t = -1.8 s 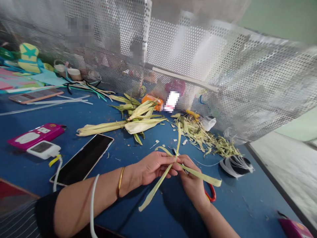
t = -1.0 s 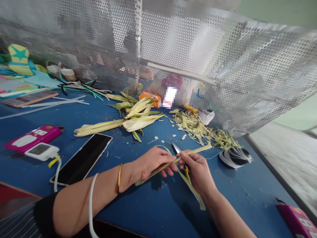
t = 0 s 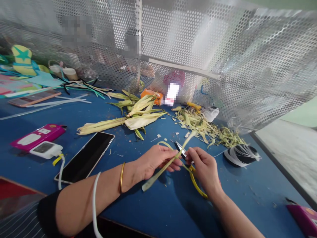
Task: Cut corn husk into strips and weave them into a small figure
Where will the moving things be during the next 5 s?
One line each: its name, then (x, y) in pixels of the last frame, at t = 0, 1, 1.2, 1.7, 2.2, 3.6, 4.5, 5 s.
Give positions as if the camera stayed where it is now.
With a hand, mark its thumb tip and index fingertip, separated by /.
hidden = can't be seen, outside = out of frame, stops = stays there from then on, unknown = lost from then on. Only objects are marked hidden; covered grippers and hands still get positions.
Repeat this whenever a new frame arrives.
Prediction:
interwoven corn husk strips: (178, 156) (174, 149) (172, 149) (178, 158) (178, 158) (167, 146) (178, 152) (175, 149)
left hand: (182, 154)/(181, 160) (177, 152)/(178, 150) (177, 151)/(174, 151) (180, 155)/(179, 164) (179, 164)/(177, 173) (168, 138)/(173, 143) (178, 149)/(181, 156) (175, 148)/(178, 149)
right hand: (188, 149)/(187, 157) (181, 156)/(181, 153) (180, 158)/(180, 167) (184, 152)/(182, 147) (176, 145)/(181, 155) (171, 164)/(168, 165) (182, 146)/(186, 157) (178, 146)/(179, 153)

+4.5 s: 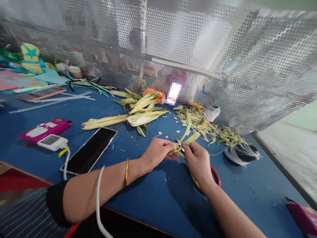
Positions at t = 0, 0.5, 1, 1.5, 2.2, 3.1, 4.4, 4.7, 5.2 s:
interwoven corn husk strips: (178, 148) (176, 145) (170, 145) (179, 149) (175, 143) (178, 148) (180, 160) (182, 165) (183, 166)
left hand: (178, 145)/(181, 152) (176, 144)/(178, 146) (172, 140)/(168, 137) (178, 150)/(178, 151) (173, 142)/(173, 141) (176, 149)/(174, 146) (178, 161)/(179, 159) (181, 168)/(183, 170) (189, 169)/(183, 173)
right hand: (182, 142)/(186, 154) (179, 142)/(179, 149) (174, 155)/(165, 150) (182, 145)/(181, 153) (191, 150)/(183, 146) (180, 150)/(184, 158) (177, 149)/(180, 157) (183, 144)/(186, 151) (188, 140)/(188, 144)

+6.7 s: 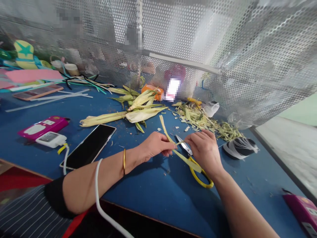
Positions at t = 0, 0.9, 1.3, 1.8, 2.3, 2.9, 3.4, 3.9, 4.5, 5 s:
interwoven corn husk strips: (175, 147) (174, 137) (174, 137) (170, 134) (173, 138) (173, 140) (175, 148) (176, 150) (174, 140) (174, 138)
left hand: (178, 147)/(175, 151) (180, 142)/(179, 141) (176, 141)/(178, 140) (174, 139)/(174, 140) (176, 138)/(173, 143) (178, 134)/(173, 145) (179, 150)/(175, 155) (182, 159)/(175, 166) (176, 132)/(177, 145) (177, 140)/(173, 146)
right hand: (188, 138)/(187, 143) (172, 151)/(167, 150) (172, 152)/(170, 158) (174, 149)/(172, 143) (176, 146)/(179, 157) (184, 135)/(181, 141) (185, 136)/(185, 137) (177, 146)/(176, 151) (187, 140)/(185, 144) (182, 146)/(182, 155)

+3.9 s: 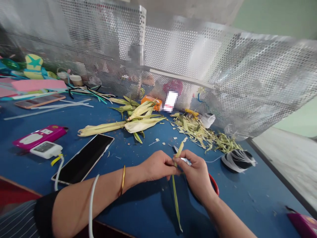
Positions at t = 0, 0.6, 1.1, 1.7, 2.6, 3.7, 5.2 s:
interwoven corn husk strips: (175, 163) (172, 151) (173, 150) (176, 159) (177, 162) (174, 146) (173, 147)
left hand: (181, 172)/(174, 180) (175, 144)/(175, 157) (175, 152)/(171, 158) (180, 156)/(177, 166) (181, 162)/(178, 169) (178, 151)/(178, 148) (174, 149)/(174, 150)
right hand: (176, 158)/(175, 163) (186, 152)/(184, 156) (180, 158)/(180, 168) (180, 149)/(180, 158) (186, 151)/(182, 152) (171, 160)/(169, 164) (178, 155)/(178, 158)

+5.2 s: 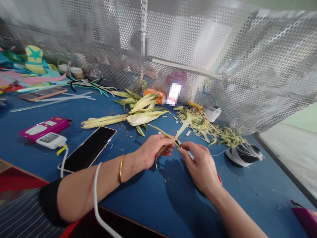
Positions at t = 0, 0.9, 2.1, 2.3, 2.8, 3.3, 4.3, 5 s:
interwoven corn husk strips: (175, 140) (179, 150) (177, 156) (176, 144) (191, 156) (184, 161) (179, 163) (174, 147)
left hand: (176, 142)/(176, 142) (184, 147)/(179, 154) (179, 152)/(180, 158) (177, 146)/(181, 144) (174, 140)/(180, 144) (187, 160)/(186, 157) (188, 167)/(181, 174) (175, 150)/(177, 152)
right hand: (181, 148)/(180, 151) (184, 143)/(182, 148) (203, 138)/(199, 135) (202, 135)/(196, 143) (193, 139)/(194, 150) (184, 144)/(188, 158) (179, 148)/(186, 159) (177, 158)/(172, 159)

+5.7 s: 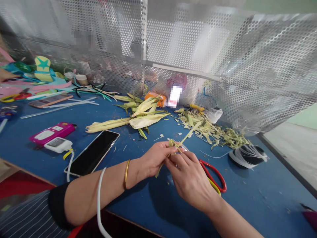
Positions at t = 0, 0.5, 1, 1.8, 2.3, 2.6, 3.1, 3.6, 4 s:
interwoven corn husk strips: (173, 145) (177, 148) (179, 149) (180, 152) (180, 150) (176, 146) (180, 149) stops
left hand: (182, 150)/(182, 148) (186, 153)/(185, 153) (182, 152)/(183, 151) (182, 158)/(185, 162) (182, 154)/(181, 151) (177, 146)/(175, 145) (179, 150)/(178, 149) (180, 150)/(179, 152) (180, 153)/(181, 153)
right hand: (173, 168)/(164, 164) (179, 158)/(175, 160) (180, 148)/(181, 155) (188, 150)/(185, 156) (182, 150)/(185, 158) (189, 152)/(188, 150) (188, 148)/(188, 157) (184, 149)/(191, 162) (184, 151)/(192, 164)

